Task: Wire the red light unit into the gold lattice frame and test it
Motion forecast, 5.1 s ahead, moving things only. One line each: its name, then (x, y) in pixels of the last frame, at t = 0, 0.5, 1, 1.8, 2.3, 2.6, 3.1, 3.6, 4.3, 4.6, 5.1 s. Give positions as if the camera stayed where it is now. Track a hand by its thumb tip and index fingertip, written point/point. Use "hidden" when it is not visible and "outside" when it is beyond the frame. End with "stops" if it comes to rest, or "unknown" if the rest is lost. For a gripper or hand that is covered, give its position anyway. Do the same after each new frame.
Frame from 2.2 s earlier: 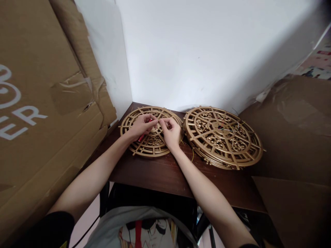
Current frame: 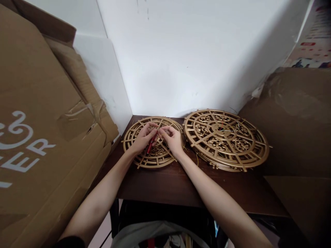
small red light unit: (151, 145) (151, 145) (148, 140) (146, 137) (146, 135) (145, 136) (143, 136) (143, 136) (143, 135) (143, 135) (145, 146)
thin gold wire: (158, 130) (157, 130) (156, 129) (142, 145) (137, 153) (135, 156) (141, 146) (143, 144) (144, 144) (152, 134) (162, 130)
left hand: (159, 130)/(158, 128) (159, 131)/(157, 130) (154, 126)/(150, 125) (148, 124)/(146, 125) (148, 124)/(146, 126) (145, 124)/(144, 125) (143, 125)/(142, 125) (142, 125)/(142, 125) (142, 124)/(142, 124) (144, 123)/(144, 122) (161, 137)/(163, 129)
right hand: (160, 130)/(160, 131) (160, 130)/(160, 131) (160, 129)/(160, 129) (145, 146)/(146, 146) (139, 156)/(136, 156) (137, 158)/(135, 160) (144, 148)/(144, 150) (145, 146)/(148, 149) (145, 146)/(147, 150) (154, 135)/(152, 137) (164, 126)/(161, 129)

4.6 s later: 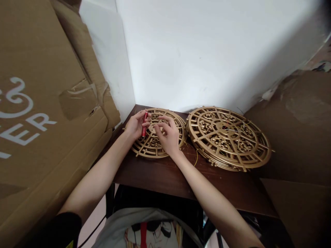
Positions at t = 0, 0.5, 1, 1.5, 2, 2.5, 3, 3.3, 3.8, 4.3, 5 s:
small red light unit: (145, 125) (146, 135) (147, 135) (139, 129) (139, 128) (139, 129) (143, 131) (140, 130) (135, 124) stops
thin gold wire: (154, 124) (166, 121) (164, 121) (144, 110) (141, 112) (149, 121) (155, 122) (156, 122) (158, 122) (149, 127) (155, 125)
left hand: (147, 112)/(147, 112) (163, 129)/(165, 121) (161, 122)/(160, 123) (145, 108)/(144, 112) (143, 108)/(143, 111) (143, 113)/(141, 109) (151, 118)/(139, 107) (145, 115)/(139, 106) (138, 109)/(137, 97) (136, 110)/(131, 93) (138, 112)/(137, 97)
right hand: (156, 126)/(154, 128) (168, 117)/(164, 120) (172, 118)/(170, 117) (155, 132)/(148, 131) (154, 134)/(147, 132) (161, 129)/(154, 125) (163, 126)/(159, 122) (164, 125)/(160, 122) (164, 125)/(162, 122) (155, 133)/(149, 131) (157, 129)/(154, 124)

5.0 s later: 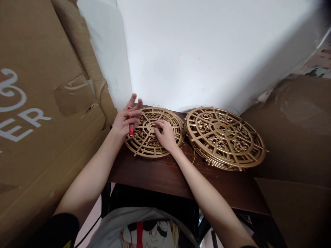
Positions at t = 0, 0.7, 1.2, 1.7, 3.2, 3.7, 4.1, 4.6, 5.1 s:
small red light unit: (131, 123) (143, 132) (144, 131) (144, 133) (144, 134) (144, 132) (140, 134) hidden hidden
left hand: (137, 111)/(136, 95) (157, 124)/(157, 122) (158, 123)/(158, 121) (157, 123)/(159, 121) (159, 123)/(156, 123) (154, 122)/(157, 117) (151, 121)/(154, 118) (152, 123)/(151, 124) (148, 124)/(149, 124)
right hand: (155, 128)/(152, 123) (161, 124)/(158, 123) (162, 125)/(158, 123) (160, 123)/(161, 120) (159, 123)/(158, 124) (160, 123)/(160, 124) (159, 123)/(159, 124) (158, 123)/(158, 125) (157, 124)/(156, 125)

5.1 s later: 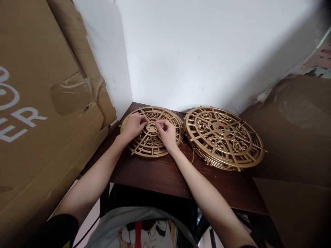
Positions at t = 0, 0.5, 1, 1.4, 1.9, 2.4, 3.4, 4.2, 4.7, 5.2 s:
thin gold wire: (152, 123) (150, 123) (149, 122) (148, 122) (148, 121) (149, 122) (146, 121) stops
left hand: (147, 123)/(148, 123) (144, 121)/(144, 121) (142, 120)/(143, 120) (140, 120)/(144, 122) (142, 120)/(143, 120) (144, 120)/(143, 121) (137, 118)/(141, 119) (136, 117)/(139, 118) (134, 116)/(137, 115) (135, 117)/(139, 118)

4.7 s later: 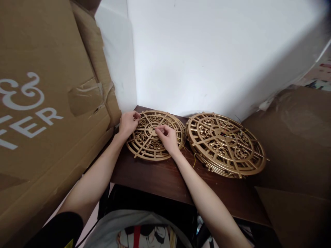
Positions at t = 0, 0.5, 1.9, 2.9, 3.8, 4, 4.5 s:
thin gold wire: (148, 124) (148, 125) (148, 125) (148, 125) (152, 122) (156, 124) (158, 126)
left hand: (138, 119)/(141, 118) (139, 120)/(143, 121) (139, 119)/(143, 121) (139, 118)/(141, 119) (142, 114)/(144, 111) (151, 118)/(154, 117) (158, 125)/(157, 126)

